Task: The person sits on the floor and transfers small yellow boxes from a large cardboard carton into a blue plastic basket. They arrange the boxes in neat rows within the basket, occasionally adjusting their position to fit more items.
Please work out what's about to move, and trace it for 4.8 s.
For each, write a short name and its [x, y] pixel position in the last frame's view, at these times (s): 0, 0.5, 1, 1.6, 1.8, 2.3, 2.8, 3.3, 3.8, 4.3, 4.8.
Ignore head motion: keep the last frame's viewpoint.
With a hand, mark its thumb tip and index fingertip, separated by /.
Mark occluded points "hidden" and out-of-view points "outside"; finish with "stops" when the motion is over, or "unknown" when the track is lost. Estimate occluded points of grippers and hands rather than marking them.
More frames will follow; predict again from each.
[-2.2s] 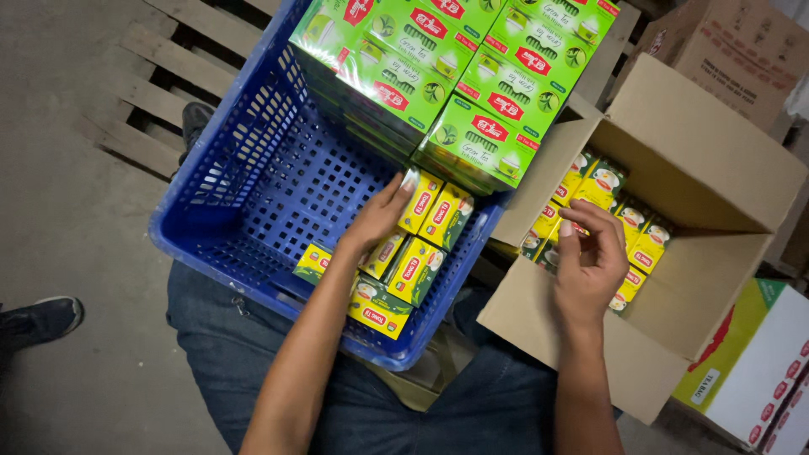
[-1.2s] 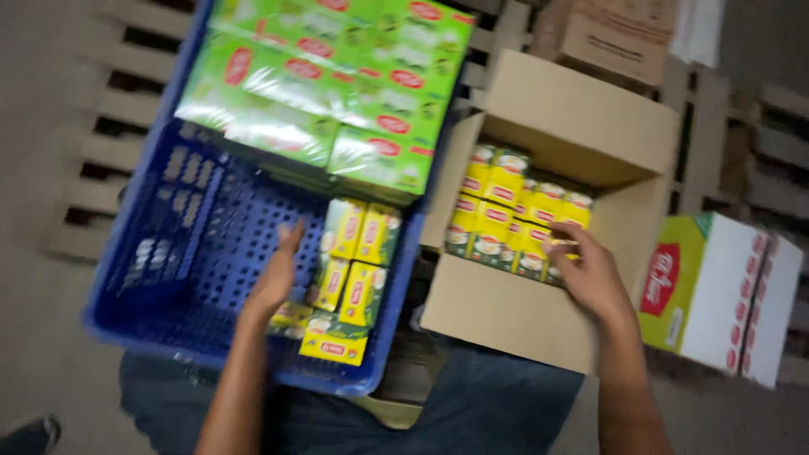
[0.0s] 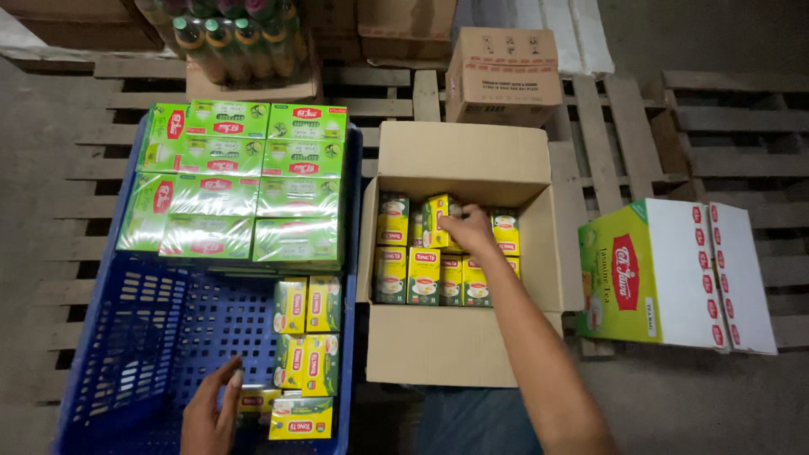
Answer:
small yellow tea box: [439, 221] [465, 216] [337, 298] [266, 379] [266, 373] [288, 360] [298, 359] [285, 363] stops
left hand: [236, 378]/[239, 358] [224, 379]/[224, 360] [218, 380]/[218, 360] [255, 359]/[256, 339] [247, 356]/[235, 343] [277, 344]/[266, 335] [302, 361]/[282, 327] [283, 382]/[259, 332] [258, 337]/[266, 317] [251, 334]/[271, 318] [234, 350]/[251, 330]
right hand: [440, 221]/[452, 218] [471, 221]/[473, 207] [330, 311]/[341, 257] [260, 415]/[246, 386] [283, 382]/[268, 360] [305, 349]/[298, 329] [333, 329]/[336, 311] [429, 286]/[428, 278] [472, 280]/[471, 273] [501, 280]/[501, 274] [498, 280]/[496, 271]

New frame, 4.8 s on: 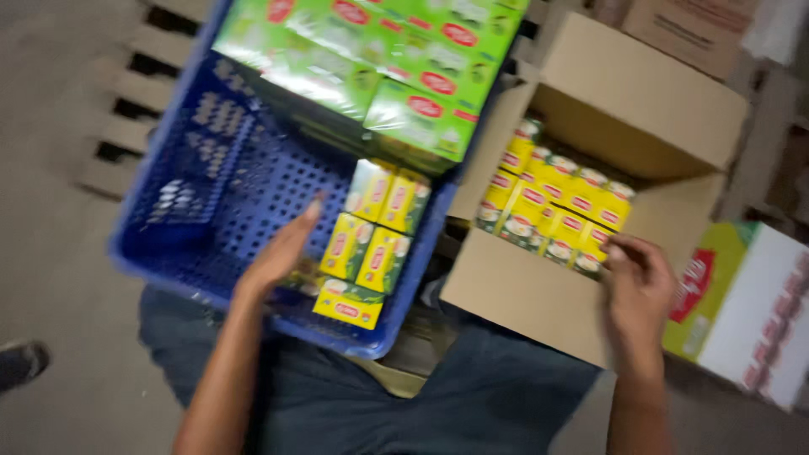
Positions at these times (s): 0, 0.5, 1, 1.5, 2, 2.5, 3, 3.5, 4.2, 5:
small yellow tea box: [523, 214] [523, 214] [532, 217] [548, 220] [576, 208] [426, 218] [307, 231] [280, 260] [290, 278] [293, 278]
left hand: [313, 210]/[325, 195] [297, 259]/[295, 237] [289, 256]/[291, 233] [296, 257]/[293, 237] [258, 237]/[281, 228] [340, 228]/[339, 187] [295, 225]/[288, 187] [279, 245]/[283, 226] [291, 272]/[305, 251] [301, 280]/[295, 225]
right hand: [618, 249]/[619, 239] [582, 180]/[578, 183] [526, 175]/[573, 181] [562, 207]/[563, 194] [580, 195]/[585, 186] [453, 216]/[458, 177] [384, 220]/[385, 193] [391, 218]/[389, 194] [346, 235]/[330, 219] [349, 246]/[326, 246]

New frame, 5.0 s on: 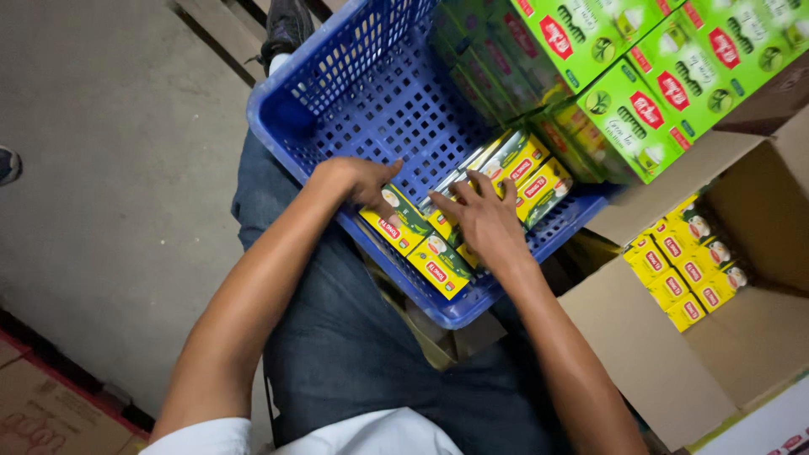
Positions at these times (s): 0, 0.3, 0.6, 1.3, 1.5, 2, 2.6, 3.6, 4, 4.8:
small yellow tea box: [688, 192] [688, 192] [688, 192] [688, 192] [688, 192] [688, 192] [688, 192] [681, 189] [699, 205] [672, 192]
left hand: [392, 223]/[399, 163] [392, 228]/[400, 162] [394, 224]/[403, 157] [496, 140]/[488, 128] [544, 136]/[518, 130] [560, 133]/[511, 120] [560, 121]/[525, 125] [396, 216]/[407, 193] [390, 209]/[399, 197] [446, 232]/[458, 220]
right hand: [461, 213]/[436, 202] [468, 215]/[439, 183] [484, 241]/[447, 190] [655, 324]/[640, 316] [726, 365]/[712, 356] [722, 349]/[719, 340] [717, 316]/[727, 305] [682, 191]/[684, 196] [741, 209]/[698, 220] [716, 230]/[692, 225]

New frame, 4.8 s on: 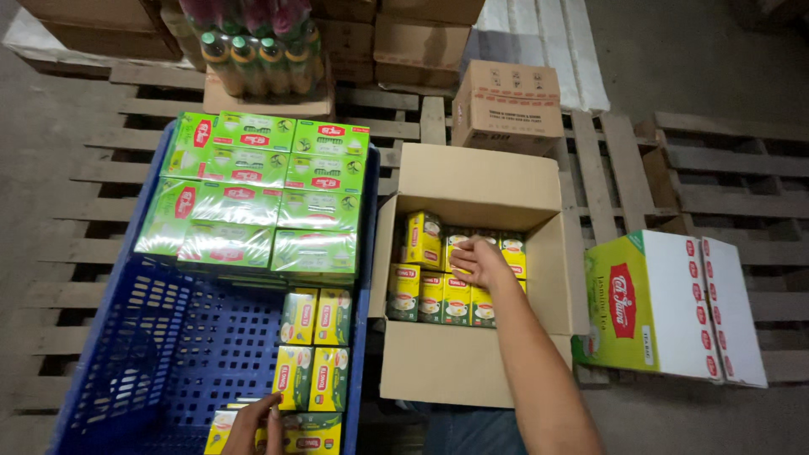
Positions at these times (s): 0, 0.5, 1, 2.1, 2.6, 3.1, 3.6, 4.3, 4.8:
small yellow tea box: [422, 240] [405, 237] [420, 231] [309, 375] [308, 327] [337, 317] [332, 317] stops
left hand: [275, 412]/[280, 394] [276, 410]/[281, 395] [272, 408]/[280, 396] [274, 352]/[302, 344] [301, 339]/[281, 306] [331, 326]/[312, 300] [332, 320]/[307, 298] [320, 328]/[294, 305] [251, 399]/[247, 373]
right hand: [462, 239]/[455, 245] [397, 242]/[439, 230] [405, 237]/[437, 229] [316, 400]/[299, 356] [334, 372]/[322, 349] [390, 332]/[388, 321] [418, 316]/[414, 305] [429, 302]/[433, 285] [395, 273]/[415, 274]

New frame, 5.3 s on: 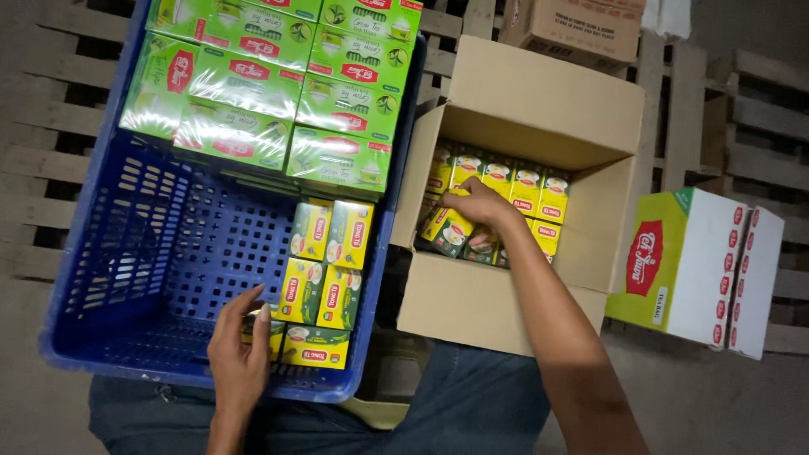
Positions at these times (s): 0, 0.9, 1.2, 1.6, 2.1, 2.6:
small yellow tea box: [449, 225] [397, 230] [322, 276] [295, 293] [285, 231] [311, 231]
left hand: [263, 313]/[261, 289] [283, 309]/[286, 284] [304, 306]/[277, 260] [308, 290]/[268, 257] [278, 221]/[273, 199] [310, 217]/[300, 205]
right hand: [443, 198]/[462, 192] [439, 216]/[406, 221] [342, 281]/[341, 256] [309, 319]/[323, 269] [348, 295]/[346, 273] [352, 283]/[342, 255]

